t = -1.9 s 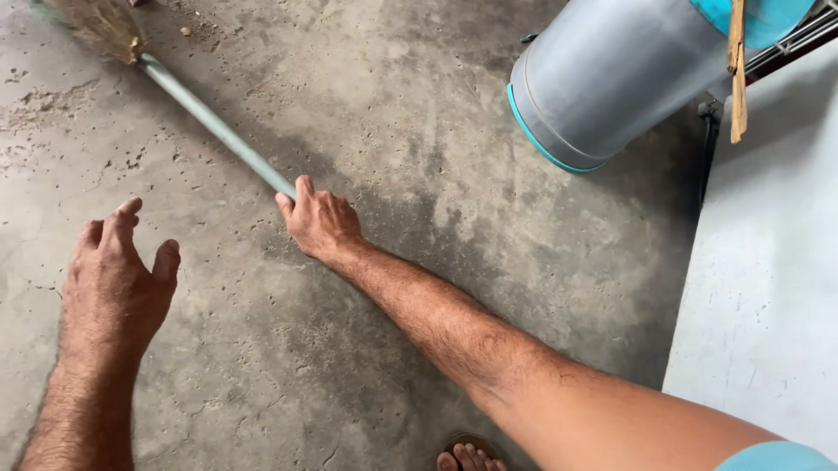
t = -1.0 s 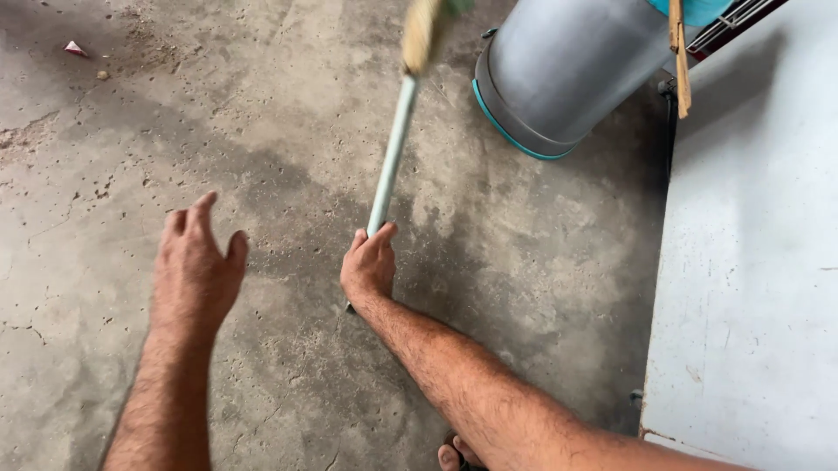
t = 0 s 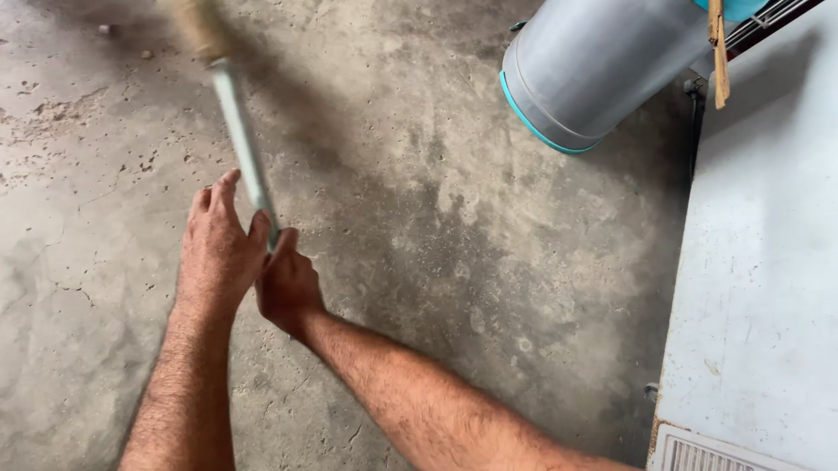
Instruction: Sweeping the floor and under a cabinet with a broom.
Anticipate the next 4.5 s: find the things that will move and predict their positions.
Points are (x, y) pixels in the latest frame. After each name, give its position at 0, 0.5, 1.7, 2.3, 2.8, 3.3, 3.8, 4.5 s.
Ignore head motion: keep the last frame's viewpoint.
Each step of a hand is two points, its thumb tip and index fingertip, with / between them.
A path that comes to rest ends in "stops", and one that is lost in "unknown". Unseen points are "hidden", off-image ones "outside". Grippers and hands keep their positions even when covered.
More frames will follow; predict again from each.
grass broom with pale blue handle: (232, 105) (185, 131) (102, 142) (48, 227) (28, 306) outside outside (117, 423)
left hand: (263, 218)/(230, 177) (252, 222)/(216, 181) (174, 225)/(120, 183) (173, 221)/(111, 177) (137, 204)/(61, 157) (91, 181)/(12, 137) (87, 161)/(18, 126) (96, 221)/(20, 198)
right hand: (264, 266)/(270, 248) (260, 244)/(274, 234) (242, 235)/(259, 224) (265, 233)/(281, 227) (247, 252)/(262, 234) (212, 230)/(239, 203) (210, 203)/(231, 175) (244, 239)/(245, 215)

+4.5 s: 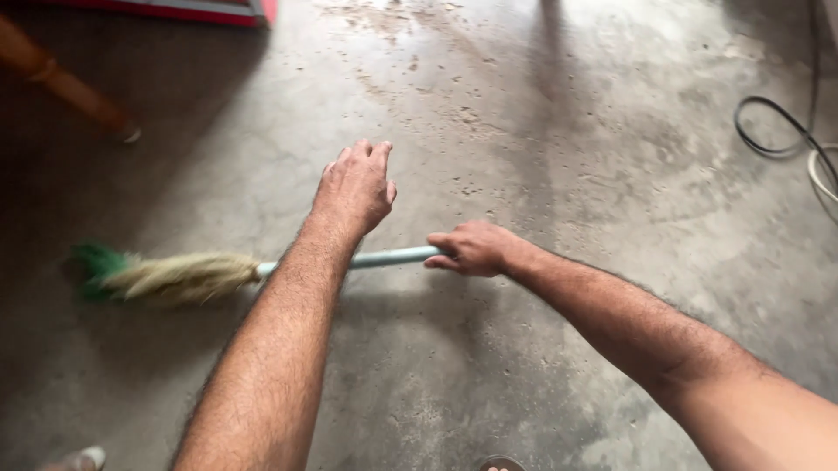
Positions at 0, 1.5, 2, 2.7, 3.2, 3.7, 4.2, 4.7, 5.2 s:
grass broom with pale blue handle: (268, 270) (341, 127) (220, 281) (77, 392) (193, 284) (211, 232) (111, 293) (44, 344) outside
left hand: (390, 186)/(383, 147) (203, 237)/(176, 197) (204, 232)/(177, 194) (200, 234)/(170, 194) (153, 264)/(119, 225) (88, 307)/(54, 270) (30, 412)/outside (28, 390)/outside (23, 414)/outside
right hand: (425, 268)/(441, 257) (442, 213)/(454, 217) (327, 274)/(354, 261) (296, 329)/(296, 316) (296, 316)/(304, 306) (393, 237)/(406, 223) (311, 266)/(328, 251) (236, 283)/(263, 261) (180, 268)/(189, 247)

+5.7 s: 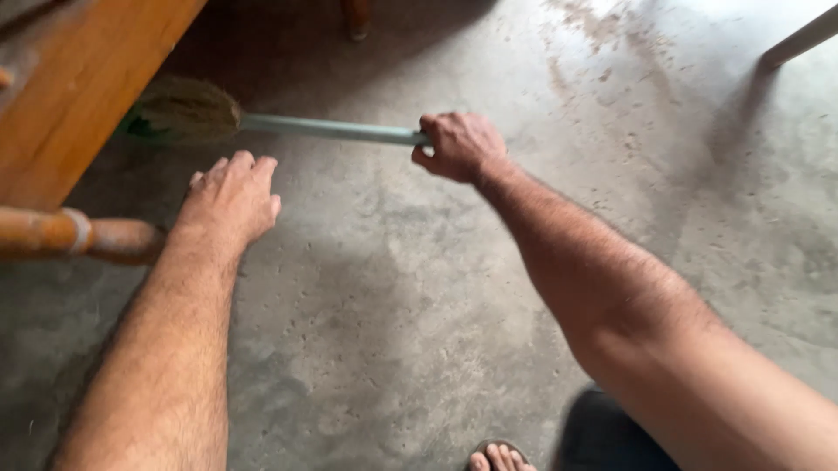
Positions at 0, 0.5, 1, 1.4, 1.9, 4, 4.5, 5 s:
grass broom with pale blue handle: (278, 124) (302, 115) (266, 135) (235, 150) (227, 165) (227, 196) (205, 156) (185, 156)
wooden chair with plaid cushion: (72, 92) (72, 92) (72, 92) (72, 92) (72, 92) hidden hidden (10, 190)
left hand: (273, 201)/(265, 171) (258, 211)/(254, 185) (254, 212)/(244, 188) (243, 216)/(238, 194) (246, 218)/(241, 193) unknown
right hand: (417, 152)/(431, 142) (433, 138)/(455, 137) (371, 161)/(386, 143) (343, 181)/(356, 159) (334, 195)/(346, 176) (342, 204)/(348, 192) (333, 164)/(318, 143) (321, 165)/(308, 144)

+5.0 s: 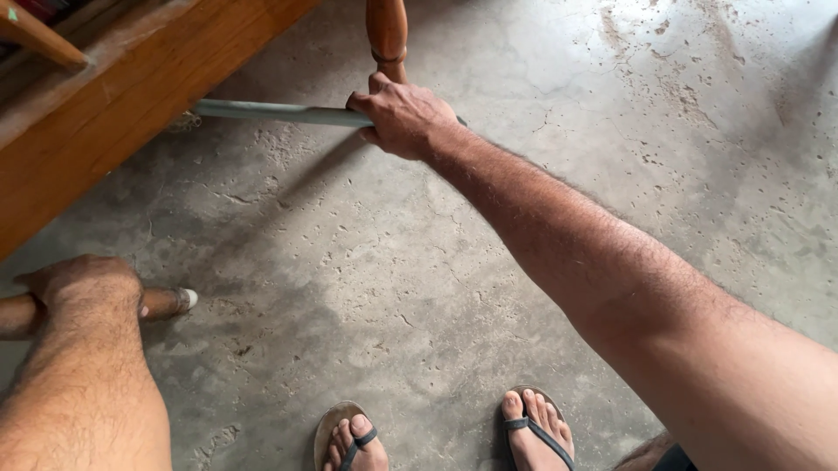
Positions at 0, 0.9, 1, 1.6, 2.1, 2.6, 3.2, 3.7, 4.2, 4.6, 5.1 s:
grass broom with pale blue handle: (242, 110) (216, 145) (219, 149) (285, 180) (283, 185) (307, 172) (353, 191) (382, 180) (372, 190) (384, 186) (375, 184)
wooden chair with plaid cushion: (105, 111) (95, 145) (95, 145) (95, 145) (95, 145) (95, 145) (232, 78) (322, 49) (340, 57) (307, 57) (299, 69)
left hand: (97, 281)/(50, 263) (215, 235)/(176, 202) (227, 227)/(191, 194) (293, 193)/(269, 159) (321, 132)/(288, 106) (350, 113)/(322, 77) (384, 96)/(369, 84) (395, 103)/(405, 94) (392, 124)/(413, 78) (398, 127)/(405, 59) (401, 124)/(398, 60)
right hand: (365, 131)/(355, 110) (322, 173)/(323, 159) (323, 170)/(324, 154) (358, 196)/(346, 169) (361, 195)/(352, 176) (374, 182)/(370, 162) (475, 181)/(489, 171) (470, 177)/(482, 168) (396, 195)/(408, 177) (408, 196)/(416, 174) (413, 188)/(422, 168)

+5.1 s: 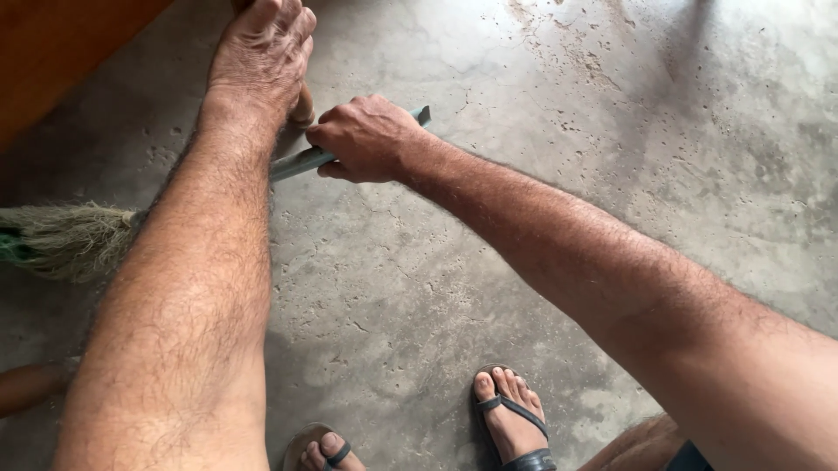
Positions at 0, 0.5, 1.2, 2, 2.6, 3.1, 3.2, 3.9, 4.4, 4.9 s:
grass broom with pale blue handle: (278, 170) (248, 188) (248, 202) (276, 174) (292, 170) (368, 137) (386, 127) (386, 69) (200, 80) (279, 71)
wooden chair with plaid cushion: (52, 46) (22, 62) outside outside (60, 183) stops
left hand: (297, 98)/(274, 22) (254, 127)/(224, 87) (143, 161)/(108, 115) (150, 177)/(131, 142) (303, 126)/(286, 102) (365, 110)/(342, 94) (377, 114)/(355, 96) (395, 106)/(375, 85) (321, 92)/(289, 59) (285, 126)/(241, 87)
right hand: (323, 170)/(329, 145) (341, 151)/(350, 131) (373, 132)/(376, 119) (396, 100)/(395, 89) (401, 94)/(399, 88) (480, 61)/(478, 49) (499, 53)/(499, 41) (493, 64)/(497, 75) (324, 158)/(324, 151) (344, 188)/(349, 173)

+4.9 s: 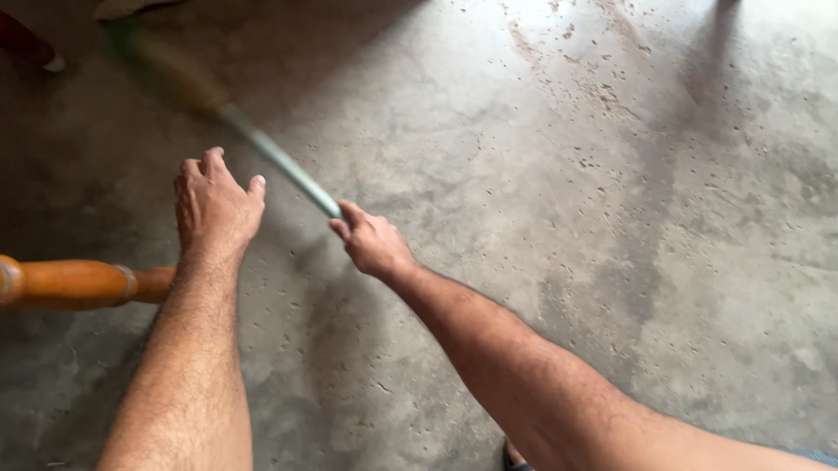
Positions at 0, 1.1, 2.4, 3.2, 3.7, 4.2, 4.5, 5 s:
grass broom with pale blue handle: (246, 128) (254, 254) (65, 179) (49, 153) (129, 157) outside outside outside
left hand: (259, 180)/(212, 152) (219, 204)/(162, 188) (80, 211)/(11, 217) (92, 200)/(31, 192) (138, 158)/(78, 141) outside outside unknown
right hand: (327, 227)/(332, 209) (285, 275)/(288, 256) (153, 219)/(151, 195) (184, 226)/(188, 201) (303, 269)/(311, 246) (324, 291)/(343, 272) (381, 238)/(403, 252) (237, 40)/(301, 102)

